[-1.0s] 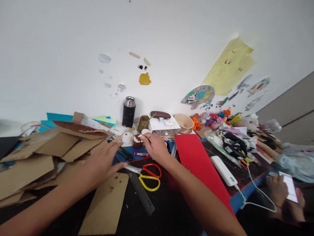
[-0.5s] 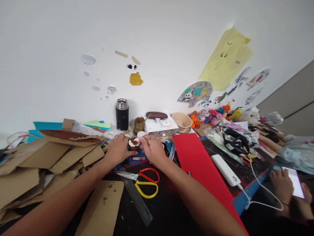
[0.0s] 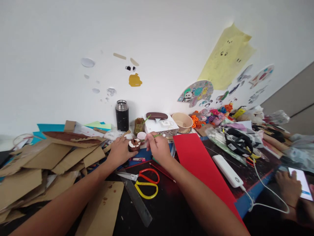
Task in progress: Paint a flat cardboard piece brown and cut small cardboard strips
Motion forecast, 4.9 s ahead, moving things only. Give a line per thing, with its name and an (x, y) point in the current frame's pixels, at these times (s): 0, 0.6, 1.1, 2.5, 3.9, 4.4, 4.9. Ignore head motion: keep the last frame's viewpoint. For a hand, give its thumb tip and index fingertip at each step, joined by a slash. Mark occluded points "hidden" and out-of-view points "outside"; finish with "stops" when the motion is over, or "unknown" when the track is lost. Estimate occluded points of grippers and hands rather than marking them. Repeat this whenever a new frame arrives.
green-handled paintbrush: (155, 136) (159, 138) (154, 140) (153, 152) (154, 148) (155, 149) (159, 151)
left hand: (135, 151)/(132, 142) (135, 151)/(131, 142) (135, 151)/(131, 143) (135, 151)/(130, 144) (135, 151)/(130, 144) (135, 151)/(130, 144) (131, 149)/(127, 135)
right hand: (146, 133)/(144, 141) (152, 132)/(149, 140) (146, 136)/(143, 144) (146, 147)/(146, 157) (147, 140)/(145, 150) (147, 142)/(146, 152) (152, 142)/(148, 151)

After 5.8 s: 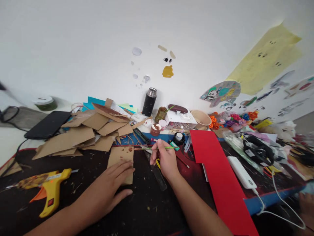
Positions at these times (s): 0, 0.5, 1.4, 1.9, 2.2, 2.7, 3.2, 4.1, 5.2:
green-handled paintbrush: (158, 148) (145, 156) (143, 149) (145, 153) (136, 153) (145, 153) (152, 152) (144, 151) (140, 150)
left hand: (127, 186)/(133, 169) (115, 176)/(120, 167) (113, 176)/(117, 167) stops
right hand: (157, 138)/(153, 149) (144, 148)/(139, 158) (143, 139)/(141, 151) (145, 143)/(143, 156) (134, 144)/(130, 157) (142, 144)/(141, 156) (153, 143)/(150, 156) (143, 141)/(141, 154) (138, 142)/(136, 155)

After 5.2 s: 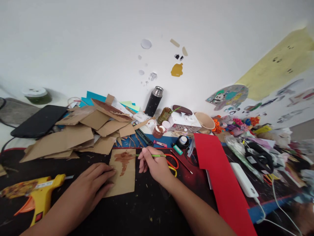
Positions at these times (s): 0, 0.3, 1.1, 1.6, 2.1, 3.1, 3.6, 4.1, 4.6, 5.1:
green-handled paintbrush: (144, 155) (152, 156) (145, 152) (146, 152) (154, 153) (155, 154) (156, 152) (156, 159) (158, 183) (155, 171)
right hand: (143, 147)/(139, 159) (153, 147)/(148, 159) (145, 142)/(140, 155) (145, 142)/(141, 154) (156, 144)/(150, 156) (154, 145)/(149, 155) (155, 143)/(150, 153) (156, 151)/(150, 162) (159, 173)/(152, 185) (155, 160)/(150, 171)

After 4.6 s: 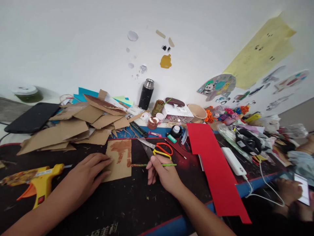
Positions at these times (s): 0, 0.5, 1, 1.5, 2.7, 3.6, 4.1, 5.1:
green-handled paintbrush: (152, 165) (149, 156) (144, 151) (137, 153) (141, 153) (139, 152) (138, 154) (139, 156)
left hand: (111, 171)/(114, 162) (110, 172)/(113, 164) (108, 171)/(112, 168) (105, 173)/(109, 180) (110, 178)/(111, 181) (109, 177)/(110, 180) (106, 178)/(109, 182) (104, 180)/(109, 182)
right hand: (152, 156)/(147, 169) (148, 146)/(145, 158) (143, 141)/(141, 153) (133, 144)/(130, 157) (139, 143)/(136, 156) (136, 145)/(134, 155) (134, 143)/(130, 157) (133, 146)/(131, 160)

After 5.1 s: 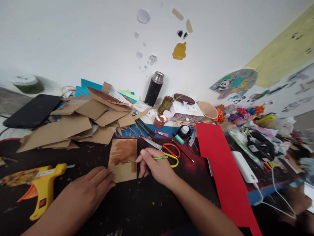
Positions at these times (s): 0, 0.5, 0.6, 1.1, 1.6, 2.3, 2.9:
green-handled paintbrush: (146, 159) (158, 159) (159, 159) (159, 151) (157, 142) (158, 150) (157, 142)
left hand: (108, 183)/(113, 183) (109, 185)/(114, 182) (108, 187)/(113, 182) (107, 186)/(113, 181) (107, 187)/(114, 183) (107, 186)/(112, 182) (103, 189)/(112, 182)
right hand: (139, 148)/(136, 162) (159, 148)/(154, 160) (160, 147)/(155, 160) (159, 139)/(155, 151) (156, 132)/(153, 143) (157, 139)/(153, 151) (155, 132)/(151, 143)

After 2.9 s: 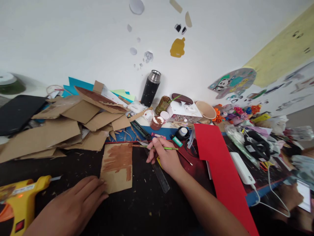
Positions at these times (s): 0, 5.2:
green-handled paintbrush: (154, 147) (184, 134)
right hand: (152, 136)/(148, 148) (177, 123)/(170, 131)

